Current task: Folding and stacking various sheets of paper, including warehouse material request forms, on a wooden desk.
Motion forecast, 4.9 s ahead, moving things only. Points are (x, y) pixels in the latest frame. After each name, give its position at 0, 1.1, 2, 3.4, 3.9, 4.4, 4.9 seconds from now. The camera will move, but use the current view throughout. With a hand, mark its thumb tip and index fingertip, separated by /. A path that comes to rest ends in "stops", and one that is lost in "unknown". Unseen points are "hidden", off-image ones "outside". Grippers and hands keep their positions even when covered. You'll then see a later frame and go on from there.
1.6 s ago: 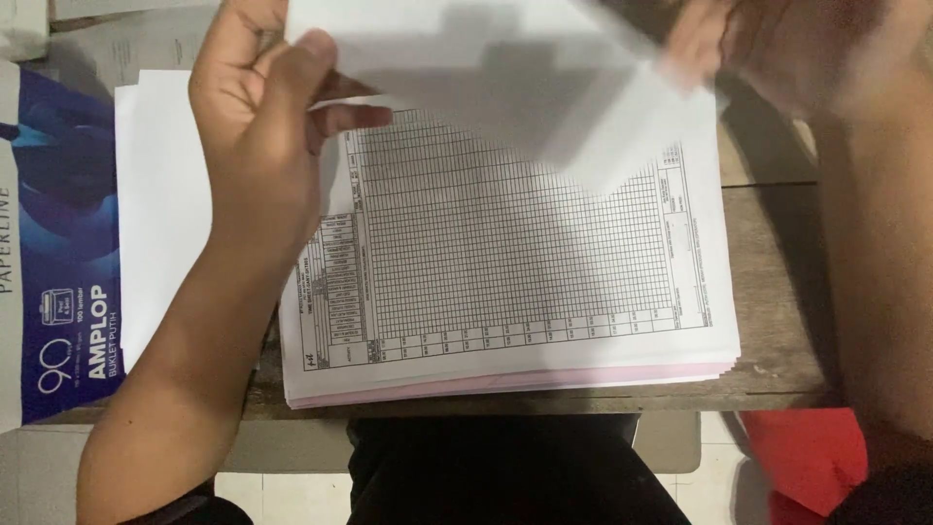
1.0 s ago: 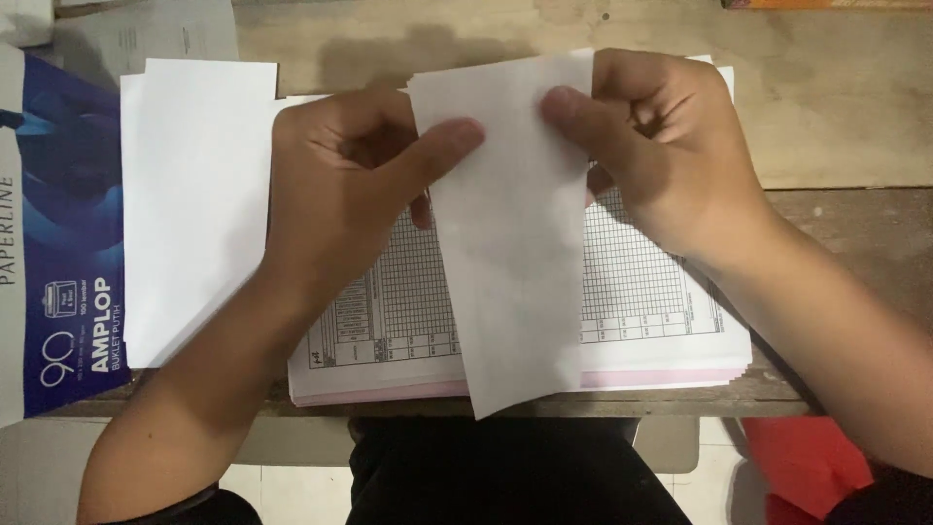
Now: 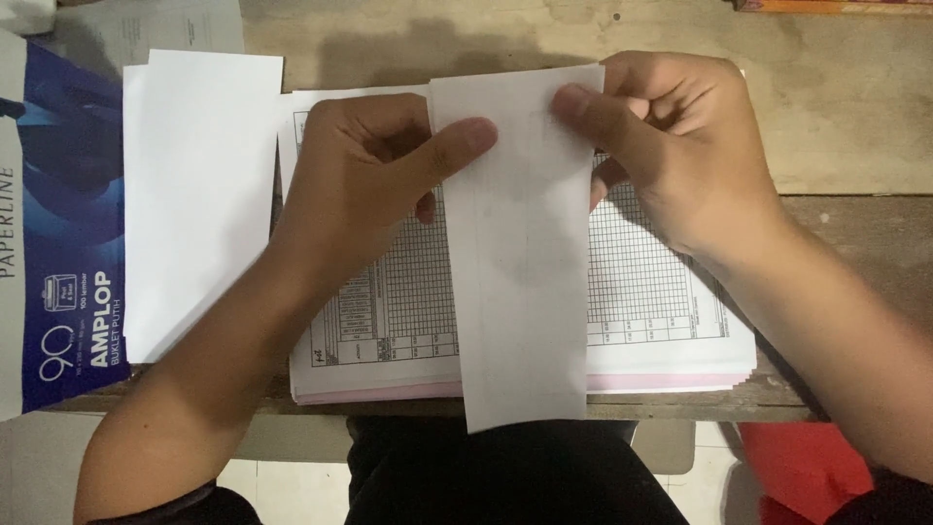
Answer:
folded white paper sheet: (520, 245) (495, 321) (597, 101) (546, 180) (536, 300) (553, 287) (562, 287)
left hand: (485, 127)/(442, 187) (543, 216)/(453, 245) (429, 73)/(419, 91) (453, 157)/(450, 147) (540, 257)/(546, 265) (525, 190)/(527, 209) (525, 185)/(529, 206)
right hand: (558, 91)/(588, 153) (510, 178)/(516, 182) (781, 47)/(817, 72) (669, 117)/(678, 84) (626, 189)/(615, 162) (602, 187)/(598, 193) (627, 164)/(623, 196)

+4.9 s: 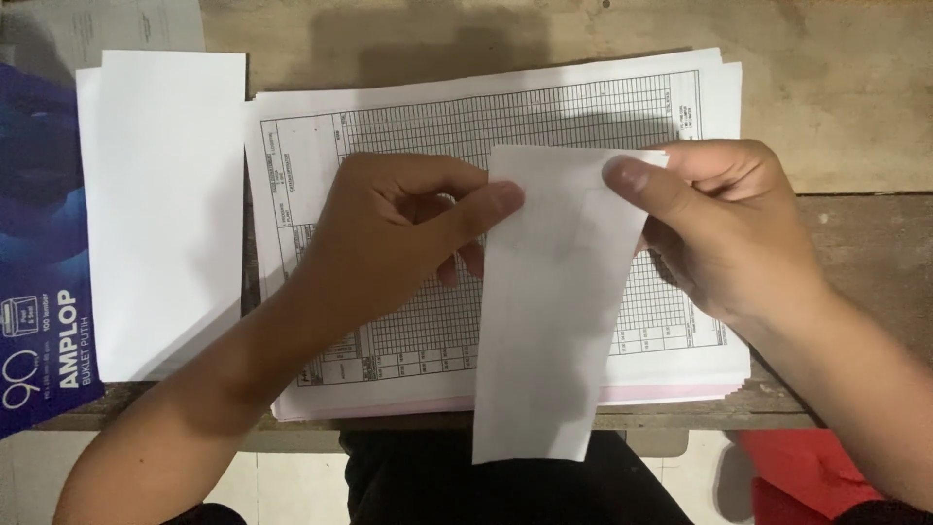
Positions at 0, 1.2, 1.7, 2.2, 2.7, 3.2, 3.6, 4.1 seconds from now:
folded white paper sheet: (554, 302) (556, 295) (550, 295) (549, 290) (555, 284) (554, 384) (564, 372) (572, 344)
left hand: (512, 198)/(517, 218) (503, 201)/(502, 224) (505, 202)/(500, 223) (500, 190)/(502, 216) (495, 181)/(493, 212) (557, 241)/(550, 226) (532, 236)/(534, 243) (523, 209)/(494, 252)
right hand: (620, 168)/(617, 202) (645, 177)/(640, 172) (645, 175)/(638, 168) (644, 165)/(627, 168) (620, 157)/(620, 195) (530, 253)/(507, 253) (530, 267)/(512, 270) (551, 248)/(533, 253)

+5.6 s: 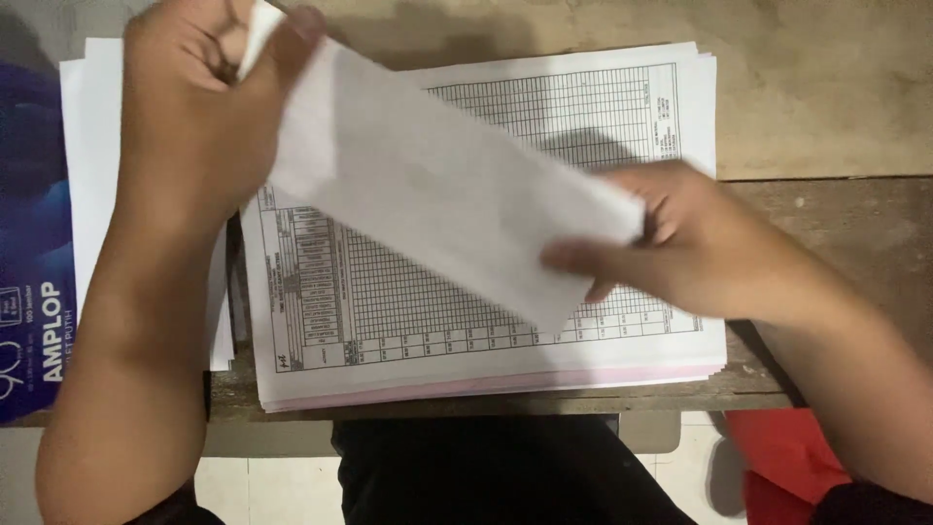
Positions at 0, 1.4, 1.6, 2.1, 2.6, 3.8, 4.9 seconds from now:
folded white paper sheet: (445, 182) (461, 78) (463, 77) (496, 193) (454, 316) (498, 290) (564, 231)
left hand: (314, 9)/(304, 59) outside/(259, 6) outside (328, 29)/(363, 58) (500, 240)/(495, 194) (472, 180)/(455, 198) (499, 244)/(486, 260)
right hand: (556, 265)/(539, 252) (624, 101)/(609, 130) (631, 97)/(620, 117) (646, 153)/(639, 175) (559, 262)/(560, 257) (582, 190)/(592, 194) (651, 81)/(661, 94)

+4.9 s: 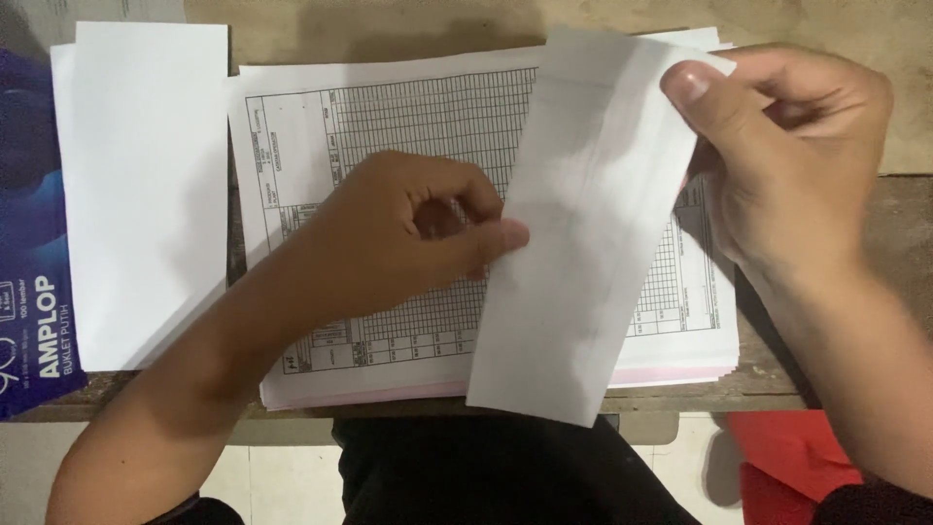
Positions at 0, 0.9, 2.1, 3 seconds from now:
folded white paper sheet: (586, 226) (505, 93) (500, 105) (505, 98)
left hand: (520, 240)/(504, 257) (362, 25)/(369, 8) (434, 146)/(461, 64) (436, 154)/(412, 14)
right hand: (680, 68)/(690, 82) (676, 127)/(681, 109) (560, 220)/(522, 123) (629, 115)/(627, 12)

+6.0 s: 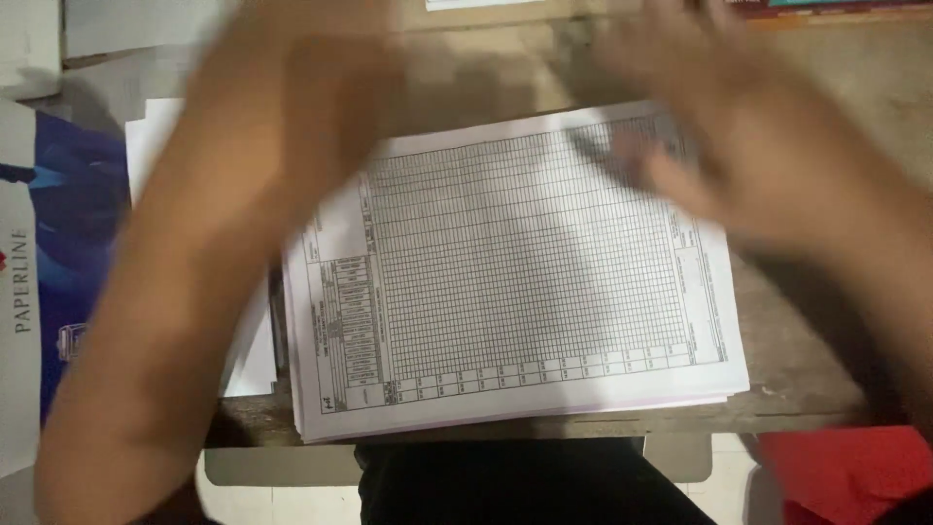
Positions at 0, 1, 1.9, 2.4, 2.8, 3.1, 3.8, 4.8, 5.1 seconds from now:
printed grid request form: (510, 270) (509, 268) (510, 277) (517, 270) (523, 262) (512, 265) (522, 257) (526, 284) (551, 306)
blank white paper sheet: hidden hidden hidden hidden hidden hidden (543, 393) (458, 150) (422, 199)
left hand: (440, 140)/(459, 61) (459, 401)/(455, 424) (368, 442)/(300, 366) (366, 428)/(313, 365) (439, 465)/(402, 375) (452, 408)/(439, 390) (423, 376)/(428, 403) (489, 367)/(509, 360) (484, 450)/(476, 442)
right hand: (616, 151)/(586, 38) (664, 387)/(656, 367) (678, 410)/(699, 293) (684, 406)/(703, 283) (660, 414)/(706, 295) (615, 420)/(604, 350) (732, 374)/(707, 345) (782, 429)/(831, 336) (612, 362)/(580, 331)

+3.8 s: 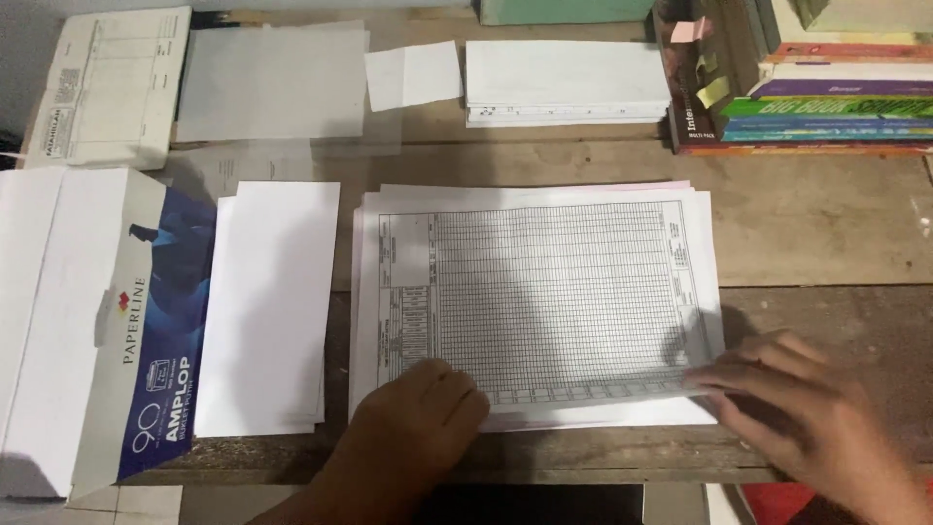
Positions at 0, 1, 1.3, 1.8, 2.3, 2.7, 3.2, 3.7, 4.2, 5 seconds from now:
printed grid request form: (536, 303) (545, 321) (564, 338) (649, 337) (529, 387) (536, 364) (547, 318) (519, 209) (569, 327) (547, 308)
blank white paper sheet: (554, 414) (507, 221) (479, 256) (504, 253) (608, 377) stops
left hand: (454, 398)/(459, 419) (518, 382)/(534, 376) (509, 454)/(503, 448) (459, 434)/(437, 371) (390, 374)/(416, 335) (431, 376)/(440, 359) (533, 377)/(564, 359) (376, 353)/(245, 282) (545, 435)/(564, 383) (471, 359)/(407, 274)
right hand: (707, 406)/(686, 381) (740, 438)/(766, 363) (612, 378)/(588, 353) (697, 422)/(666, 372) (632, 458)/(596, 436) (674, 419)/(644, 360) (615, 393)/(602, 369) (774, 216)/(782, 203) (706, 297)/(722, 259) (672, 310)/(654, 268)

